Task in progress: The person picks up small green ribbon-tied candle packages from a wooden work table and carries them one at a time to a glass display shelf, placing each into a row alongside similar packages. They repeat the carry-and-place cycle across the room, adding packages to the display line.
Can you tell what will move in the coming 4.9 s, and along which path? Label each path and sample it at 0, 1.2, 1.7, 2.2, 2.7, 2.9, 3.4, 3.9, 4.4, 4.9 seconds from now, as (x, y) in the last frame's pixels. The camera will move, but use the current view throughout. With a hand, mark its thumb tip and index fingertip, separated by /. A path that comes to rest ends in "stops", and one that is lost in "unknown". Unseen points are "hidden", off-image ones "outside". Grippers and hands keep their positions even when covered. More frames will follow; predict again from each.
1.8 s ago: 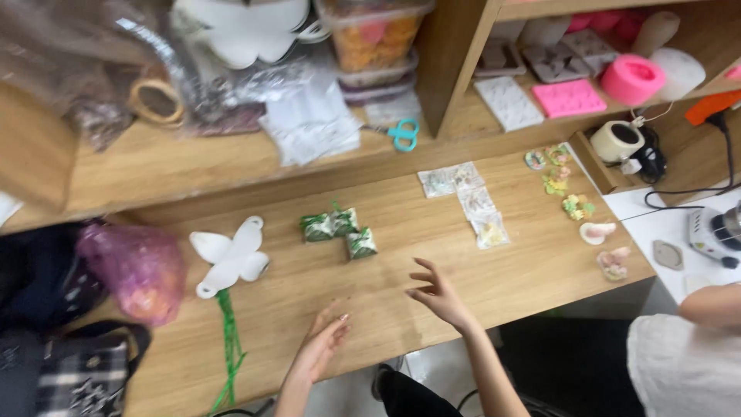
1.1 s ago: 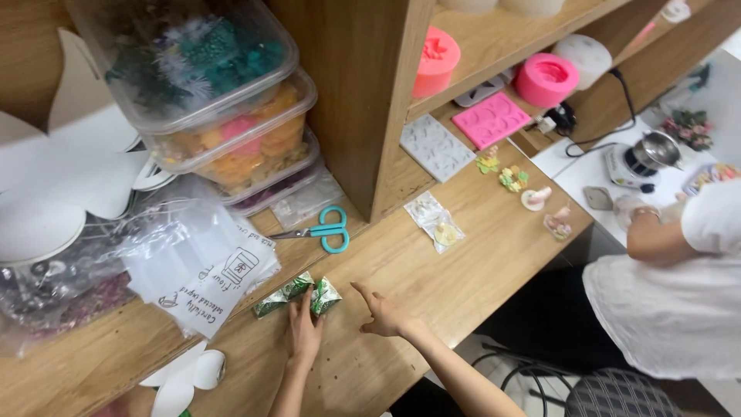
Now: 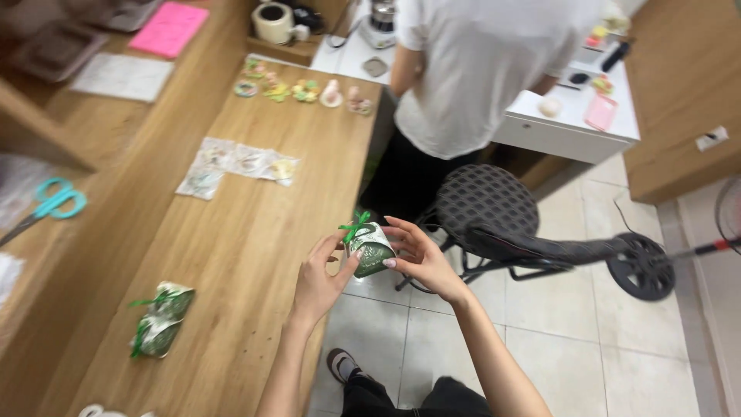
green ribbon-tied candle package: (369, 248) outside outside outside outside outside outside outside outside outside
left hand: (359, 254)/(349, 230) outside outside outside outside outside outside outside outside outside
right hand: (387, 265)/(388, 219) outside outside outside outside outside outside outside outside outside

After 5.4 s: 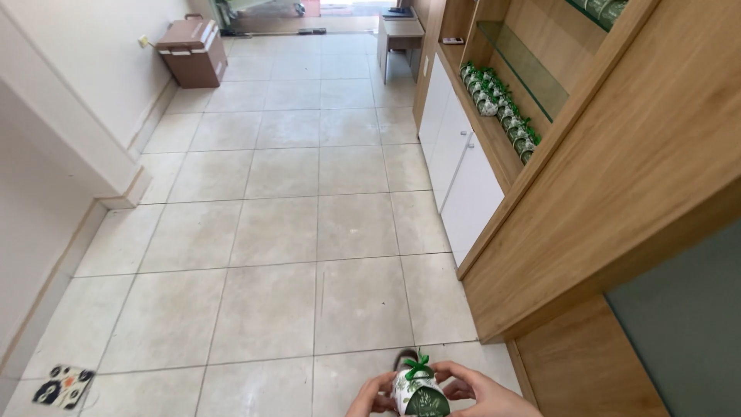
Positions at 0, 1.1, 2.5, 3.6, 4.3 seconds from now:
green ribbon-tied candle package: (419, 393) (370, 177) (469, 128) (457, 114) hidden
left hand: (391, 401)/(393, 374) (361, 211)/(359, 201) (451, 132)/(456, 151) (437, 132)/(436, 142) (417, 175)/(410, 185)
right hand: (443, 416)/(426, 368) (372, 175)/(379, 171) (464, 144)/(474, 148) (387, 143)/(386, 159) (310, 186)/(301, 201)

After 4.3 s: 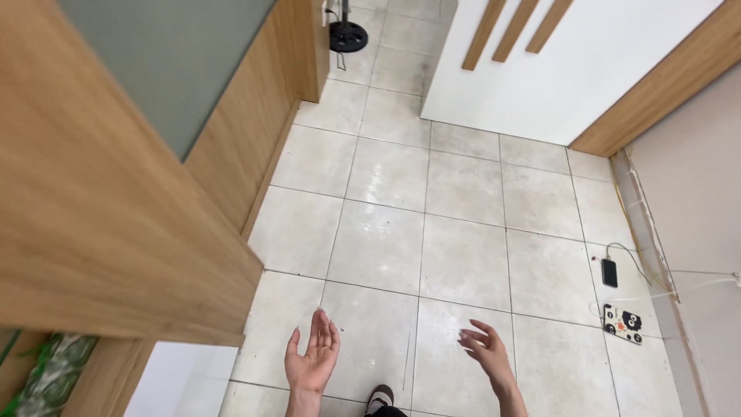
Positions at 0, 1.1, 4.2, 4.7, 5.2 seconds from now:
left hand: (297, 330)/(314, 314) (345, 93)/(356, 91) outside unknown
right hand: (466, 333)/(472, 323) (458, 104)/(458, 109) outside outside outside

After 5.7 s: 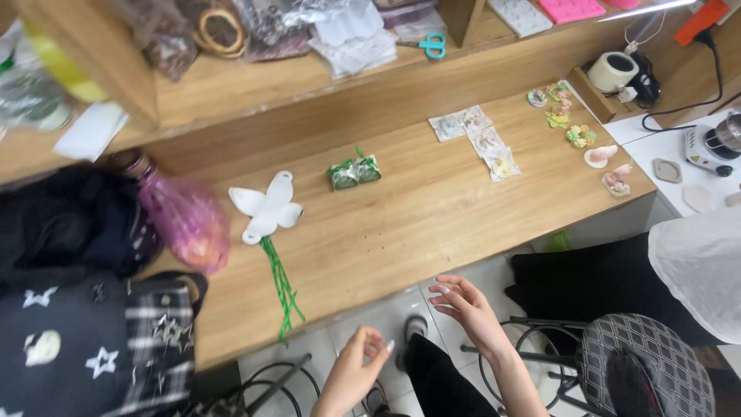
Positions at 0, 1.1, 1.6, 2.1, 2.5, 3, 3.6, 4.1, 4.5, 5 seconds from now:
green ribbon-tied candle package: (343, 175) (340, 197) (344, 184) (406, 232) (525, 380) outside outside outside outside outside
left hand: (390, 348)/(378, 344) (331, 203)/(324, 201) (338, 193)/(327, 171) (387, 232)/(398, 199) (502, 372)/(537, 341) outside outside outside outside outside
right hand: (445, 289)/(437, 281) (445, 186)/(433, 182) (443, 194)/(431, 191) (456, 253)/(454, 236) outside/(589, 368) outside outside outside outside outside

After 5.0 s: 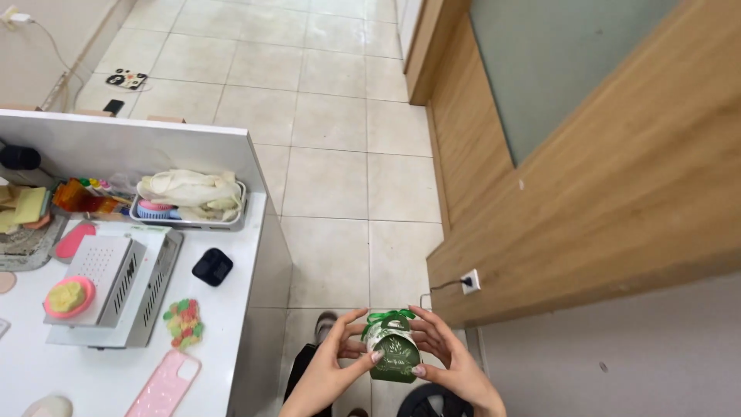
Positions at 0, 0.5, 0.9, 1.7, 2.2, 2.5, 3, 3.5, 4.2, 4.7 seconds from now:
green ribbon-tied candle package: (393, 349) (342, 119) (308, 60) outside outside outside outside outside outside outside
left hand: (379, 356)/(366, 312) (352, 177)/(346, 156) (319, 143)/(317, 136) (325, 87)/(327, 83) outside (341, 12)/(348, 2) outside outside outside outside
right hand: (414, 375)/(412, 311) (384, 210)/(385, 185) (347, 128)/(342, 116) (340, 24)/(335, 24) outside outside outside outside outside outside

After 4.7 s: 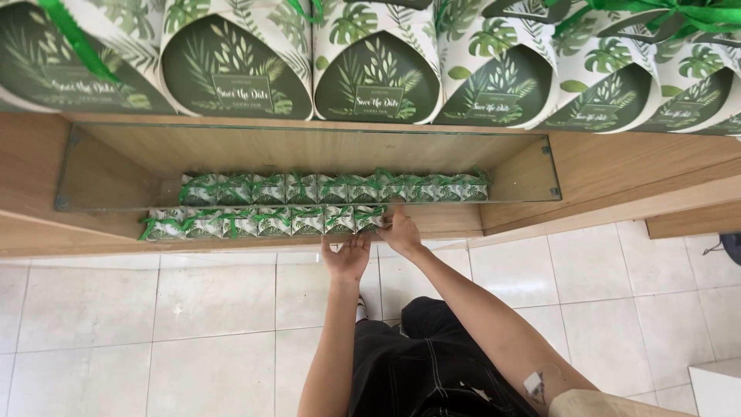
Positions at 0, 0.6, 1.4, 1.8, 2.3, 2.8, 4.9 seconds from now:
green ribbon-tied candle package: (369, 220) (299, 313) (299, 313) (299, 313) (299, 313) (299, 313) hidden
left hand: (323, 236)/(357, 233) (354, 258)/(384, 264) outside/(277, 398) outside outside outside outside
right hand: (378, 231)/(394, 206) (400, 250)/(427, 212) (435, 292)/(445, 265) (417, 302)/(414, 278) (417, 345)/(405, 322) (541, 347)/(524, 324) outside

